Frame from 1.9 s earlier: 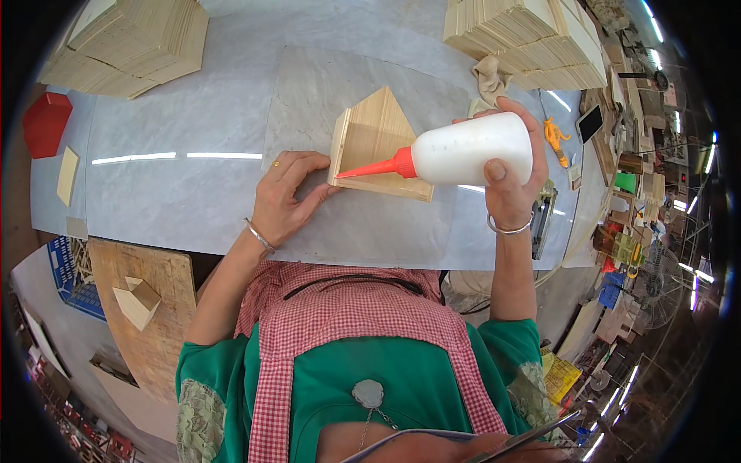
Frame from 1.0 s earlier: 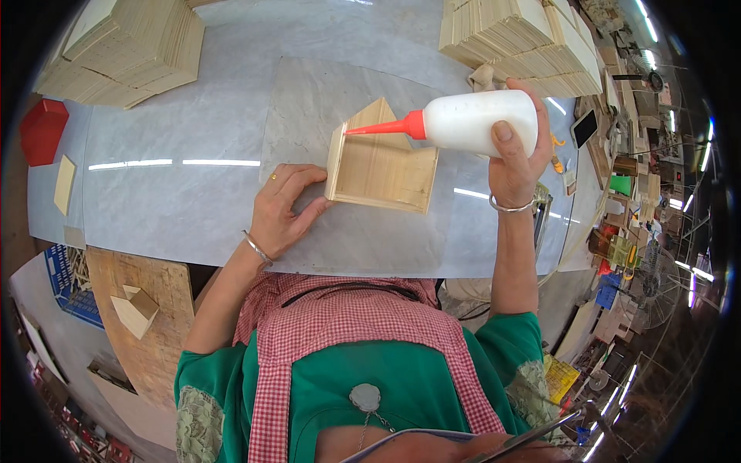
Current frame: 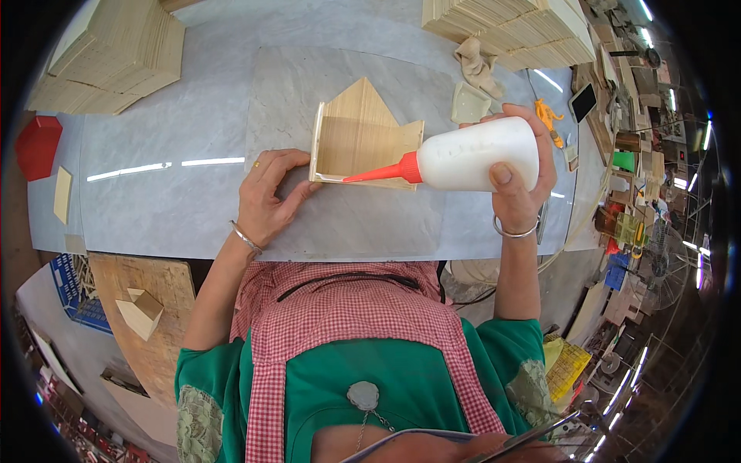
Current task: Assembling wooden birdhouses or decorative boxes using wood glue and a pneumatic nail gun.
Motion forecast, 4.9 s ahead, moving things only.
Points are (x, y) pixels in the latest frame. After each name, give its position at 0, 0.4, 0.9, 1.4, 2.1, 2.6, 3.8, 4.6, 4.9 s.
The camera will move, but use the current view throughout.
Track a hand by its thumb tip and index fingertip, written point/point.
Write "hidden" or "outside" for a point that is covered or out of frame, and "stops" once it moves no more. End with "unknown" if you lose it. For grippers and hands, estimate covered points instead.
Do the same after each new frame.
white glue bottle with red nozzle: (467, 156) (527, 184) (545, 171) (557, 128) (517, 128) (534, 130) stops
open house-shaped wooden box: (362, 139) (379, 141) (394, 135) (393, 133) (386, 144) (448, 190) stops
left hand: (312, 183)/(307, 158) (309, 182)/(304, 158) (306, 182)/(299, 159) (303, 187)/(297, 162) (315, 173)/(306, 153) (124, 50)/(107, 39) unknown
right hand: (487, 166)/(507, 106) (532, 190)/(546, 140) (544, 179)/(553, 139) (549, 132)/(559, 104) (529, 114)/(527, 108) (542, 109)/(543, 105) (534, 135)/(537, 128) (476, 82)/(470, 66) (448, 68)/(421, 68)

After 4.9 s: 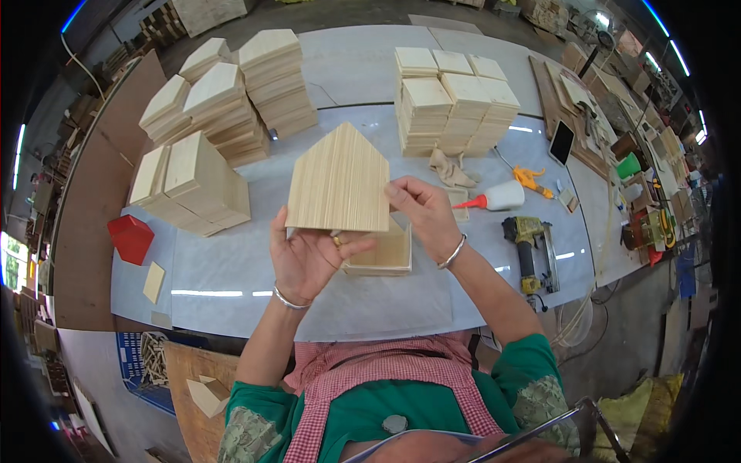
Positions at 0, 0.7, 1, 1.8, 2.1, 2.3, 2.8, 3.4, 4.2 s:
open house-shaped wooden box: (382, 252) (382, 252) (382, 252) (382, 252) (382, 252) (380, 250) (396, 257) (396, 257) hidden
pentagonal wooden panel: (339, 183) (359, 199) (361, 203) (366, 215) (395, 205) (396, 205) (392, 211) (393, 222) (390, 227)
left hand: (279, 205)/(337, 186) (308, 213)/(320, 219) (314, 211)/(325, 214) (356, 263)/(345, 235) (355, 284)/(337, 255) (365, 269)/(348, 247) (367, 256)/(346, 225) (369, 262)/(356, 233) (363, 260)/(355, 237)
right hand: (386, 190)/(378, 196) (407, 212)/(404, 216) (410, 216)/(407, 218) (405, 210)/(396, 210) (428, 189)/(421, 189) (427, 186)/(421, 187) (417, 186)/(412, 187) (417, 199)/(416, 198) (414, 209)/(415, 202)

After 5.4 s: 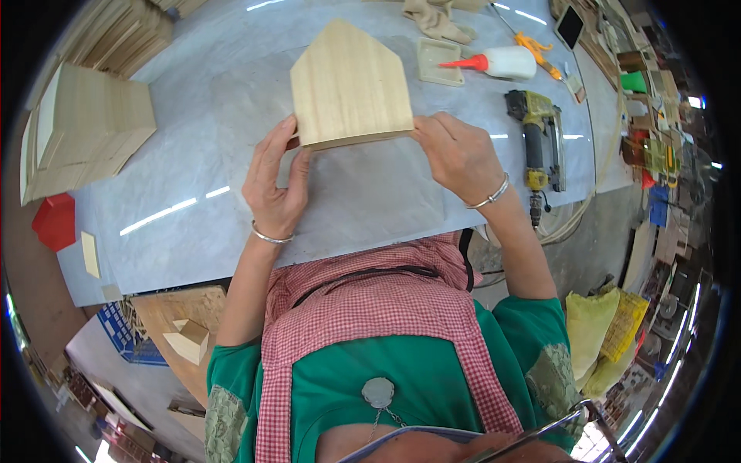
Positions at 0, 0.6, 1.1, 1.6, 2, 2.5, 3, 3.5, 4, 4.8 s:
yellow pneumatic nail gun: (536, 133) (536, 133) (536, 133) (536, 133) (536, 133) (536, 133) (536, 133) (535, 128) (541, 145) (491, 143)
right hand: (417, 137)/(423, 131) (425, 141)/(422, 136) (423, 142)/(419, 134) (423, 145)/(417, 131) (418, 144)/(416, 131) (399, 143)/(410, 128) (415, 137)/(415, 134) (517, 145)/(546, 125) (537, 178)/(540, 178) (484, 193)/(484, 174)

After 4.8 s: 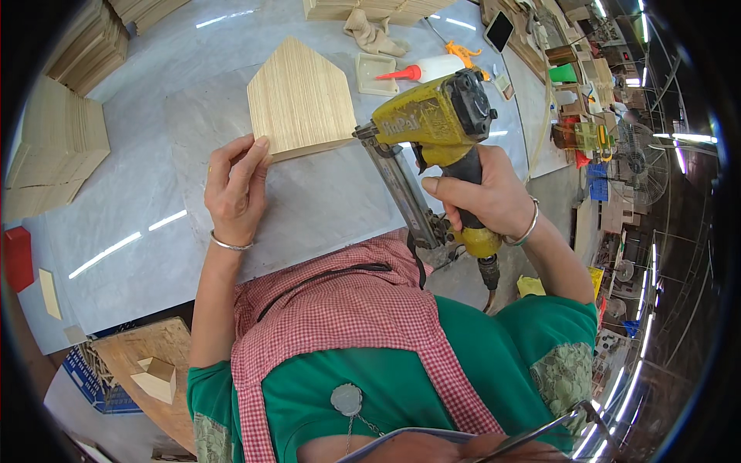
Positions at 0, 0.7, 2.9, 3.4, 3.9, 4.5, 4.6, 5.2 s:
open house-shaped wooden box: (310, 149) (301, 152) (261, 141) (274, 159) (293, 166) stops
pentagonal wooden panel: (300, 100) (298, 100) (300, 98) (290, 116) (283, 118) stops
yellow pneumatic nail gun: (431, 141) (405, 139) (404, 160) (415, 115) (412, 161) stops
left hand: (263, 155)/(265, 137) (266, 157)/(266, 139) (245, 137)/(249, 101) (283, 161)/(279, 154) (279, 162)/(270, 160) (272, 159)/(267, 157) stops
right hand: (429, 184)/(426, 170) (408, 190)/(412, 185) (409, 209)/(420, 205) (419, 153)/(428, 154) (417, 206)/(424, 199) stops

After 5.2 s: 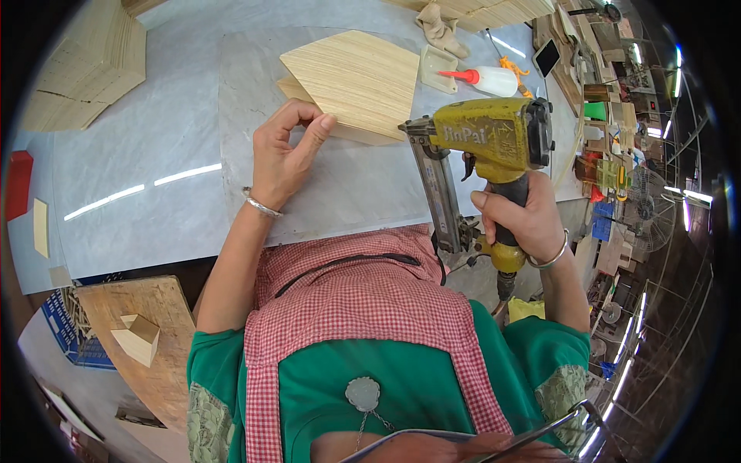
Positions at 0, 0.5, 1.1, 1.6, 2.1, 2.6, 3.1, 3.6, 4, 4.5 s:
open house-shaped wooden box: (353, 134) (354, 134) (354, 133) (353, 133) (349, 133) (345, 133) (336, 132) (336, 131) (335, 132) (329, 139)
yellow pneumatic nail gun: (478, 153) (479, 160) (477, 156) (461, 144) (444, 137) (427, 132) (415, 127) (410, 127) (407, 123) (517, 125)
left hand: (332, 119)/(324, 122) (326, 121)/(320, 123) (329, 120)/(321, 124) (328, 125)/(326, 109) (329, 127)/(338, 113) (329, 128)/(338, 113) (326, 116)/(319, 96) (330, 107)/(308, 100) (332, 106)/(307, 96) (317, 83)/(316, 95)
right hand: (477, 198)/(478, 192) (471, 209)/(476, 198) (468, 209)/(468, 198) (462, 200)/(471, 209) (453, 198)/(459, 197) (444, 193)/(449, 191) (436, 193)/(444, 185) (434, 194)/(446, 193) (432, 189)/(443, 186) (506, 171)/(511, 176)

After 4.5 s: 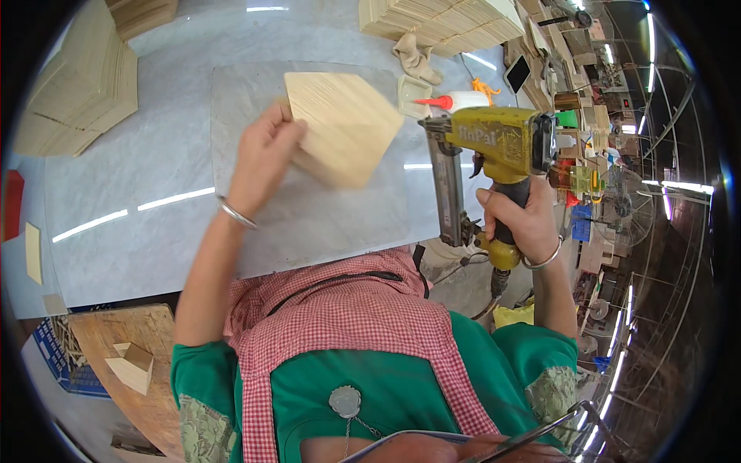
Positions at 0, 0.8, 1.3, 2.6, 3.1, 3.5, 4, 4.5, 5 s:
open house-shaped wooden box: (318, 171) (340, 141) (320, 130) (326, 125) (327, 136) hidden hidden hidden hidden
pentagonal wooden panel: (343, 125) (317, 101) (294, 89) (293, 114) (289, 114) (292, 117) stops
yellow pneumatic nail gun: (487, 157) (475, 164) (483, 164) (494, 165) (494, 165) (471, 156) (438, 155) (417, 159) (411, 159)
left hand: (306, 118)/(305, 129) (320, 150)/(322, 92) (295, 135)/(300, 79) (287, 161)/(305, 108) (295, 163)/(303, 109) (306, 161)/(314, 106) (317, 160)/(320, 105) stops
right hand: (481, 194)/(485, 197) (463, 184)/(479, 166) (453, 172)/(475, 160) (315, 162)/(317, 154) (430, 167)/(443, 149) (464, 180)/(485, 159) (440, 204)/(439, 193) (420, 209)/(422, 196) (416, 212)/(426, 202)

